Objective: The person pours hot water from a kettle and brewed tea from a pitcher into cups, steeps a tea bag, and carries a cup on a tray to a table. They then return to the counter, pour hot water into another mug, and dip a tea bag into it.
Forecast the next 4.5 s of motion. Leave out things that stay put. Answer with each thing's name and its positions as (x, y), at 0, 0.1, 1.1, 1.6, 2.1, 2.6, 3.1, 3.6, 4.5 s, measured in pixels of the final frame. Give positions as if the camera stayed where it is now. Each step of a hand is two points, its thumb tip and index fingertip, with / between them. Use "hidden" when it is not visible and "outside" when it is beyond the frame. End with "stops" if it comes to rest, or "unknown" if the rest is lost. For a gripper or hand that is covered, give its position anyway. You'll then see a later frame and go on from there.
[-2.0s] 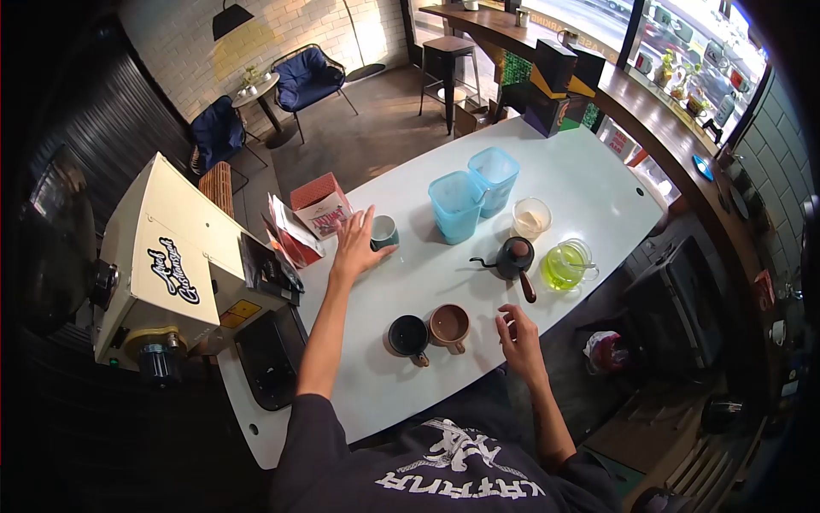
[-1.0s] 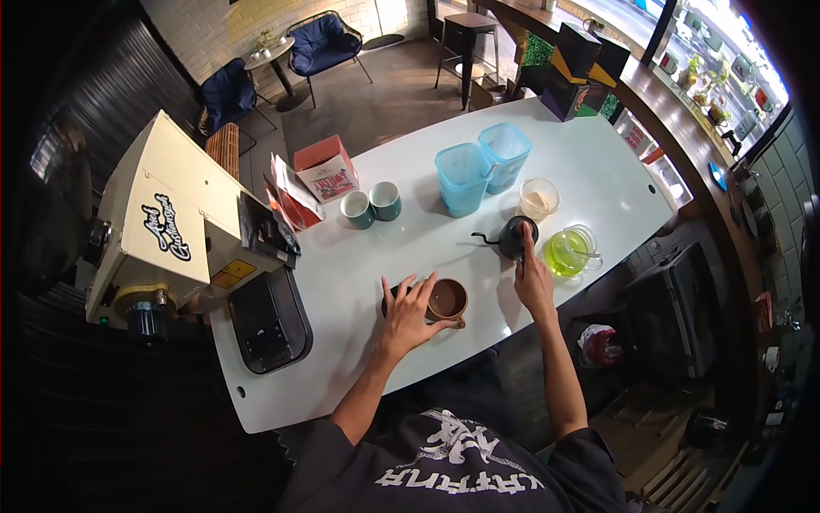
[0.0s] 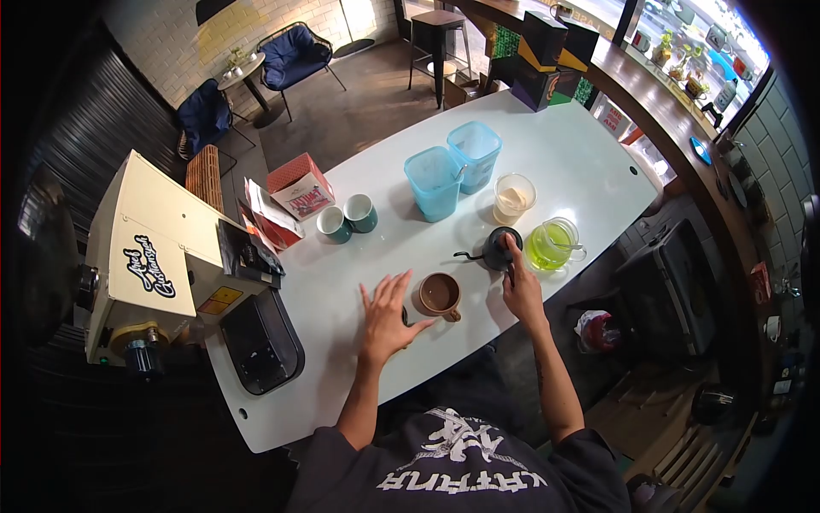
left hand: (433, 326)/(409, 270) (423, 331)/(398, 274) (425, 328)/(400, 279) (436, 316)/(426, 272) (433, 313)/(423, 268) (451, 315)/(427, 276) (467, 309)/(434, 266) (464, 307)/(430, 265) (467, 303)/(428, 269)
right hand: (507, 277)/(513, 235) (507, 277)/(513, 235) (505, 277)/(512, 236) (506, 273)/(511, 232) (507, 273)/(511, 229) (506, 274)/(511, 229) (508, 274)/(510, 231) (506, 275)/(511, 230) (521, 283)/(497, 246)

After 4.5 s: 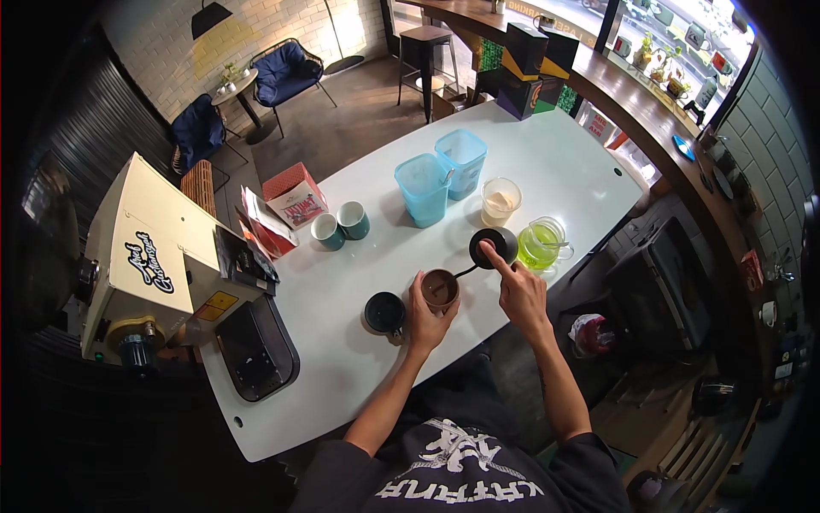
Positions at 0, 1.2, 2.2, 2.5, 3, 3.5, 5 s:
black gooseneck kettle: (493, 248) (497, 246) (503, 251) (502, 263) (498, 245) (491, 237) (473, 217)
left hand: (459, 302)/(419, 271) (458, 303)/(418, 272) (459, 302)/(419, 272) (459, 302)/(419, 272) (458, 298)/(424, 268) (455, 295)/(409, 269) (453, 275)/(413, 260)
right hand: (510, 279)/(485, 243) (513, 279)/(487, 242) (517, 285)/(496, 244) (514, 286)/(514, 244) (506, 269)/(511, 229) (500, 265)/(499, 223) (489, 250)/(471, 215)

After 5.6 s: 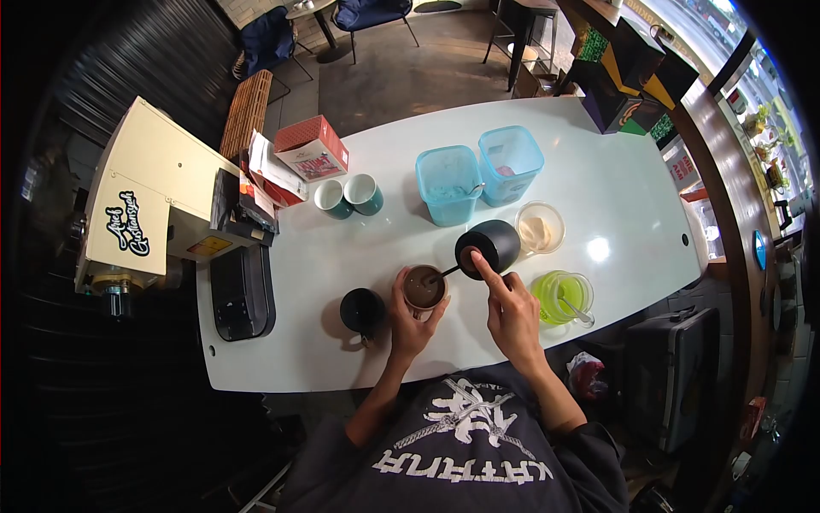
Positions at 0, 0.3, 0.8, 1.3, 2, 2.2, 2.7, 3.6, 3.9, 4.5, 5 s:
brown mug: (424, 289) (424, 289) (424, 289) (424, 289) (423, 290) (425, 289) (423, 289) (428, 290) (432, 292) (460, 300) (469, 304)
left hand: (446, 301)/(408, 269) (448, 302)/(408, 269) (447, 302)/(409, 270) (447, 302)/(408, 269) (446, 302)/(407, 270) (444, 302)/(406, 270) (445, 302)/(407, 271) (449, 304)/(411, 272) (452, 306)/(416, 273) (479, 319)/(450, 278) (488, 328)/(463, 279)
right hand: (494, 296)/(477, 254) (495, 298)/(475, 257) (494, 298)/(474, 258) (496, 298)/(478, 256) (500, 287)/(510, 247) (500, 287)/(514, 250) (490, 275)/(507, 239) (482, 295)/(513, 243) (527, 322)/(539, 274) (587, 327)/(596, 317) (566, 323)/(591, 306)

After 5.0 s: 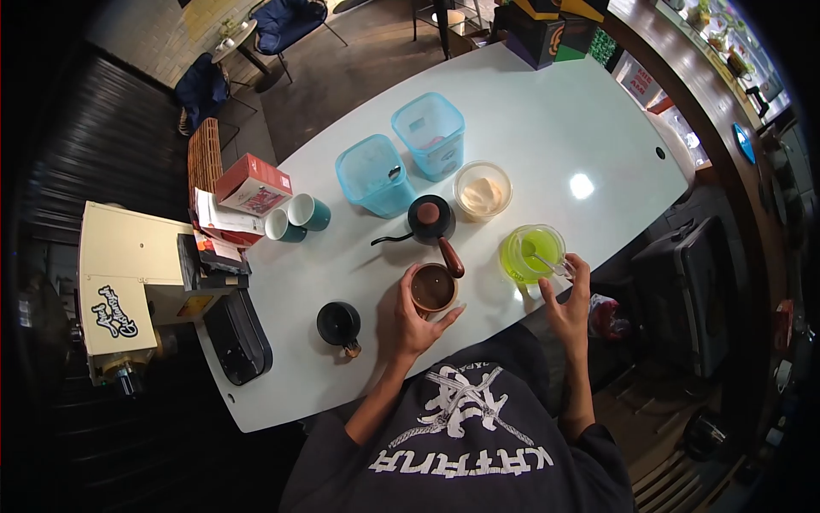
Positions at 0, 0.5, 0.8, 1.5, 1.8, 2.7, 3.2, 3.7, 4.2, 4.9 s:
black gooseneck kettle: (430, 221) (430, 221) (430, 221) (430, 221) (429, 219) (406, 235) (393, 240) (394, 240) (394, 239) (393, 230)
black mug: (338, 323) (338, 323) (338, 323) (359, 312) (371, 296) stops
left hand: (460, 308)/(418, 266) (446, 317)/(396, 271) (335, 322)/(297, 304) (378, 326)/(331, 288) (390, 311)/(348, 276) (388, 308)/(352, 272) unknown
right hand: (541, 281)/(564, 255) (604, 265)/(607, 243) (573, 305)/(579, 282) (439, 262)/(437, 217) (436, 257)/(423, 205) (425, 276)/(375, 246) (413, 282)/(363, 255) (415, 282)/(365, 256) (415, 281)/(366, 256) (417, 273)/(367, 246)

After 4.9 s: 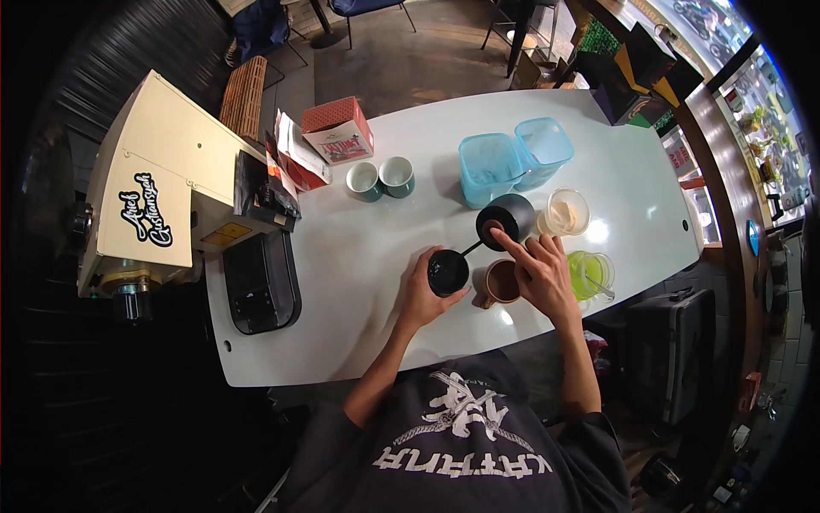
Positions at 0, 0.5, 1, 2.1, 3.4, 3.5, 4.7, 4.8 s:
brown mug: (501, 282) (501, 282) (501, 282) (501, 282) (501, 282) (501, 282) (509, 303) (515, 316)
left hand: (466, 289)/(442, 247) (466, 289)/(443, 248) (467, 290)/(442, 249) (462, 289)/(434, 249) (471, 296)/(453, 247) (479, 301)/(467, 256) (505, 322)/(521, 282) (509, 339)/(531, 299)
right hand: (520, 263)/(497, 227) (521, 264)/(499, 227) (521, 265)/(502, 227) (528, 254)/(537, 215) (572, 396)/(594, 388) (572, 409)/(588, 401) (572, 429)/(576, 422) (569, 425)/(572, 419)

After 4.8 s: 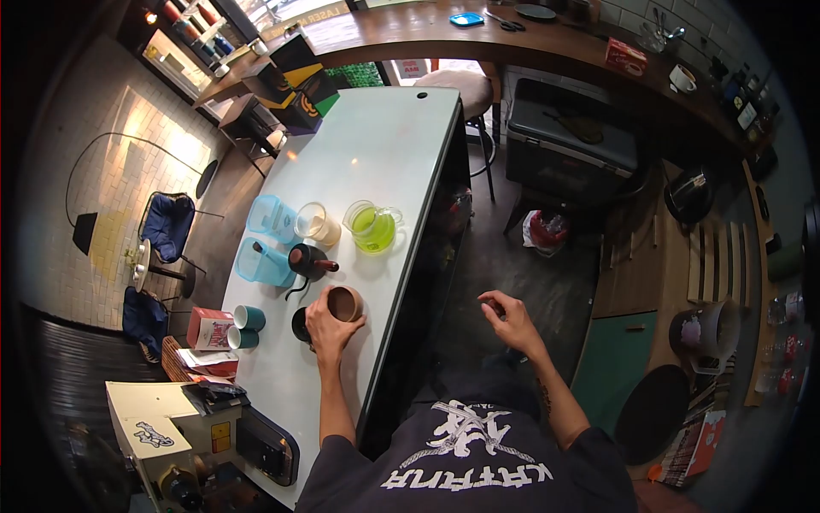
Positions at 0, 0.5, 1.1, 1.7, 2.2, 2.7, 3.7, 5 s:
brown mug: (343, 305) (440, 302) (600, 299) (682, 304) (710, 283) (717, 270) (712, 256) (696, 241)
translucent plastic tea pitcher: (706, 333) (706, 333) (706, 333) (706, 333) (706, 333) (703, 339) (716, 307) (714, 274)
left hand: (362, 319)/(333, 287) (444, 326)/(439, 275) (597, 322)/(616, 269) (680, 332)/(691, 285) (707, 300)/(719, 272) (715, 287)/(724, 258) (712, 270)/(716, 243) (697, 255)/(701, 230)
right hand: (484, 305)/(483, 298) (462, 302)/(457, 283) (615, 295)/(605, 278) (695, 310)/(688, 297) (723, 314)/(719, 306) (717, 372)/(711, 368) (736, 329)/(724, 339) (735, 283)/(726, 299)

